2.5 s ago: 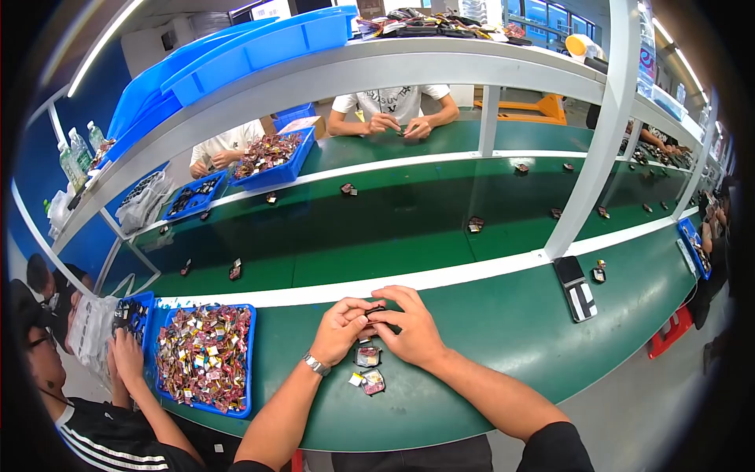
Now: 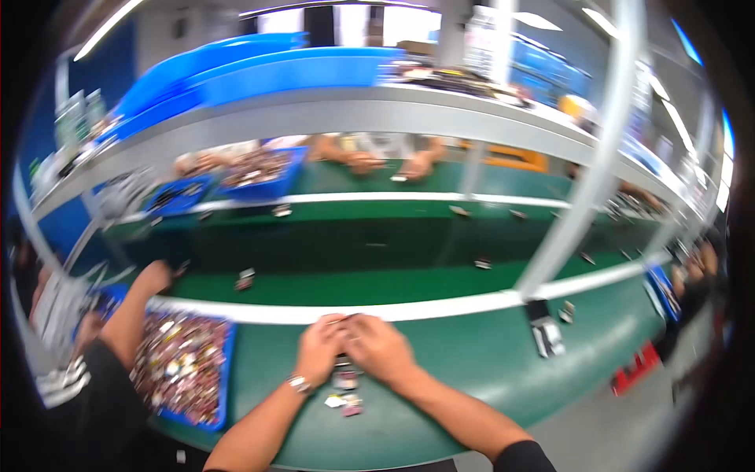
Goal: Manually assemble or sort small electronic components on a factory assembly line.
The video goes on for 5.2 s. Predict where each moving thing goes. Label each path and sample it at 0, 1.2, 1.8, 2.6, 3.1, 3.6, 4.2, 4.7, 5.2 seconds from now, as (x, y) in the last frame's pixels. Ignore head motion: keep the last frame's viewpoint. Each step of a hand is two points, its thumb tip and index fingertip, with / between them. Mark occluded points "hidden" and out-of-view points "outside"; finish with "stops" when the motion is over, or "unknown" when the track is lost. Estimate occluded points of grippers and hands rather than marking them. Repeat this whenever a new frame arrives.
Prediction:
small black module with red circuit board: (348, 326) (258, 276) (355, 295) (330, 331) (330, 324) (325, 324) stops
left hand: (333, 334)/(336, 320) (342, 337)/(333, 337) (331, 325)/(330, 328) (321, 314)/(332, 315) (319, 318)/(326, 302) (315, 325)/(321, 312) (316, 329)/(322, 316) stops
right hand: (341, 342)/(341, 330) (245, 292)/(268, 275) (349, 304)/(356, 272) (337, 345)/(328, 312) (345, 326)/(331, 304) (338, 332)/(323, 323) (332, 336)/(331, 327) (328, 332)/(327, 328) (325, 337)/(325, 334)

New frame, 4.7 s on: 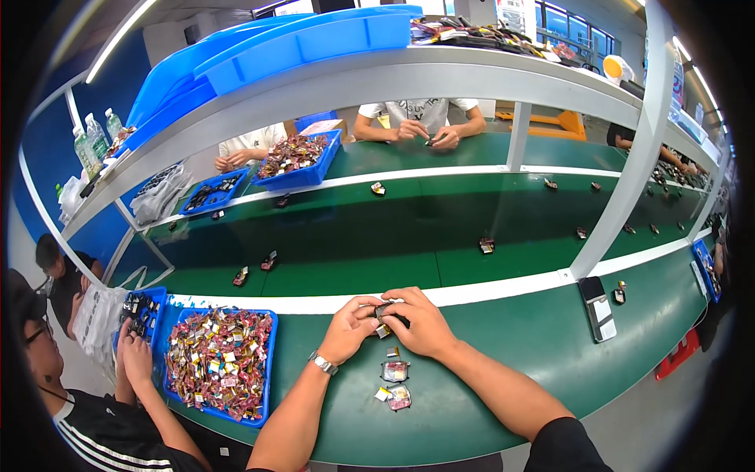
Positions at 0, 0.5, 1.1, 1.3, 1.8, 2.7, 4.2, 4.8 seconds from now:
left hand: (377, 322)/(381, 303) (372, 319)/(376, 305) (374, 318)/(377, 304) (377, 317)/(382, 302) (384, 315)/(390, 300) (377, 319)/(381, 305) (364, 316)/(363, 304) (370, 314)/(372, 302)
right hand: (388, 320)/(387, 315) (384, 325)/(384, 321) (384, 325)/(381, 316) (388, 322)/(382, 314) (395, 322)/(388, 312) (391, 323)/(384, 315) (375, 328)/(369, 316) (382, 323)/(375, 312)

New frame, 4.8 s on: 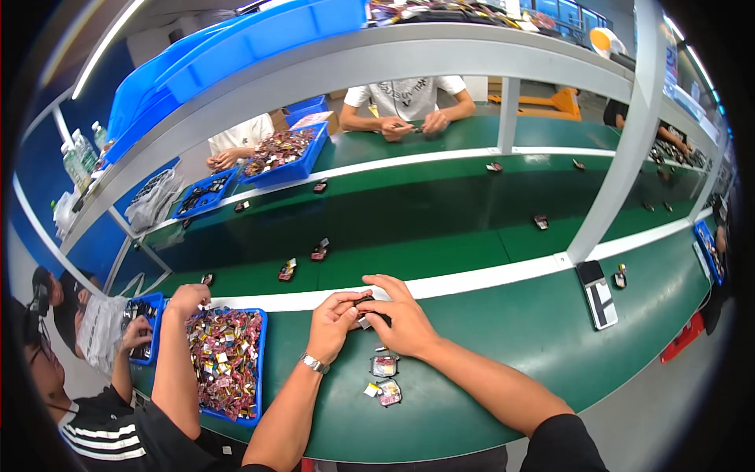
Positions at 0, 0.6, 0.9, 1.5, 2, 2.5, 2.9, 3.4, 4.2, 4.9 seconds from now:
small black module with red circuit board: (365, 308) (354, 308) (356, 311) (362, 310) (402, 252) (419, 252) stops
small black module with red circuit board: (320, 250) (320, 250) (320, 250) (320, 250) (320, 250) (331, 267) (362, 321) (360, 315) (368, 316) (382, 316)
left hand: (358, 308)/(360, 295) (362, 306)/(365, 294) (363, 307)/(368, 295) (366, 306)/(367, 297) (353, 297)/(356, 289) (352, 297)/(354, 288) (375, 305)/(382, 289) (369, 309)/(375, 295) (371, 313)/(377, 299) (368, 318)/(376, 302)
right hand: (370, 317)/(362, 305) (372, 311)/(371, 302) (374, 311)/(373, 300) (375, 306)/(375, 298) (414, 241)/(413, 231) (360, 274)/(357, 252) (383, 321)/(390, 294) (390, 318)/(378, 304) (387, 321)/(385, 313) (384, 325)/(382, 320)

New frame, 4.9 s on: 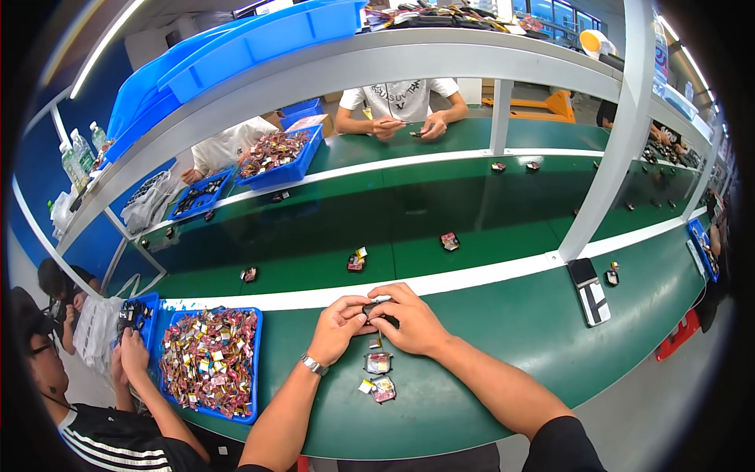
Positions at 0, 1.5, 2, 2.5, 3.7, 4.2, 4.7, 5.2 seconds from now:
small black module with red circuit board: (375, 309) (375, 308) (360, 309) (360, 308) (356, 267) (376, 268) stops
small black module with red board and yellow battery: (356, 261) (356, 261) (356, 261) (356, 261) (356, 261) (424, 249) (361, 330) (375, 320)
left hand: (363, 316)/(370, 300) (362, 311)/(368, 297) (362, 311)/(368, 297) (365, 310)/(370, 298) (355, 300)/(354, 285) (362, 302)/(364, 294) (365, 308)/(379, 301) (374, 316)/(381, 294)
right hand: (378, 322)/(376, 318) (378, 313)/(376, 306) (377, 316)/(372, 305) (379, 315)/(377, 310) (376, 253)/(380, 248) (424, 256)/(442, 243) (388, 329)/(377, 299) (385, 315)/(385, 300)

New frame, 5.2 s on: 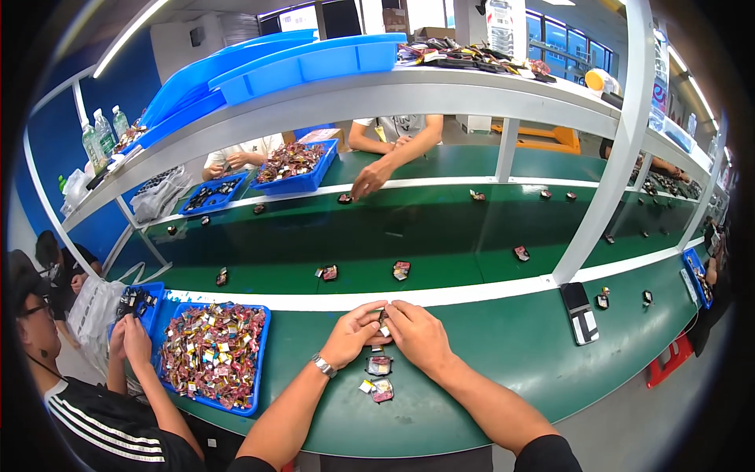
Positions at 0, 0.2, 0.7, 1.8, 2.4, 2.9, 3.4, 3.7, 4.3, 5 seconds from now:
right hand: (388, 323)/(390, 309) (391, 322)/(390, 310) (386, 328)/(391, 317) (393, 328)/(393, 323) (392, 327)/(390, 323) (392, 334)/(391, 330) (388, 331)/(387, 325) stops

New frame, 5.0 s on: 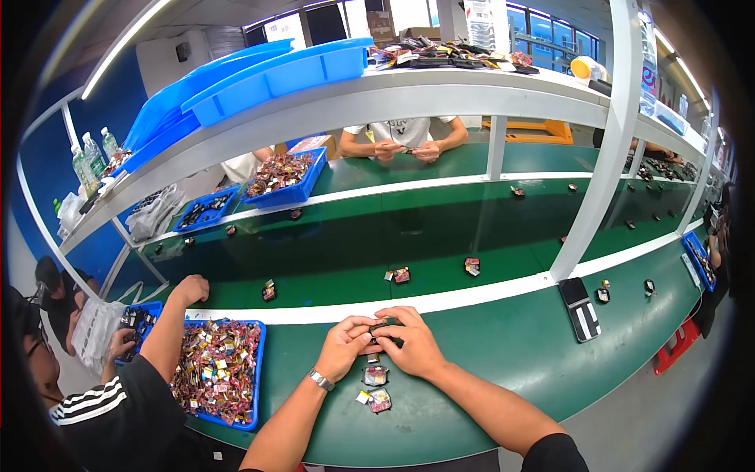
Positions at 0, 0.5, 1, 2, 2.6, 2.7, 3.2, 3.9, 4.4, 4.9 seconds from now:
small black module with red board and yellow battery: (377, 330) (374, 329) (373, 330) (373, 330) (384, 282) (388, 280) (414, 272) stops
small black module with yellow battery: (603, 294) (603, 294) (603, 294) (603, 294) (603, 294) (603, 294) (603, 294) (606, 287) (591, 356) (400, 383)
small black module with silver face: (649, 287) (649, 287) (649, 287) (649, 287) (649, 287) (649, 287) (649, 287) (628, 279) (616, 345) (420, 353)
left hand: (367, 333)/(372, 323) (365, 333)/(369, 322) (367, 333)/(369, 324) (372, 332)/(378, 320) (369, 319)/(366, 300) (369, 323)/(366, 306) (367, 325)/(371, 318) (363, 327)/(367, 325) (375, 333)/(379, 331) (376, 333)/(382, 332)
right hand: (382, 338)/(378, 333) (379, 341)/(373, 334) (379, 341)/(375, 334) (384, 336)/(379, 328) (387, 283)/(387, 271) (383, 280)/(386, 270) (623, 275)/(628, 269) (592, 287)/(603, 283) (590, 362)/(593, 357) (409, 390)/(411, 376)

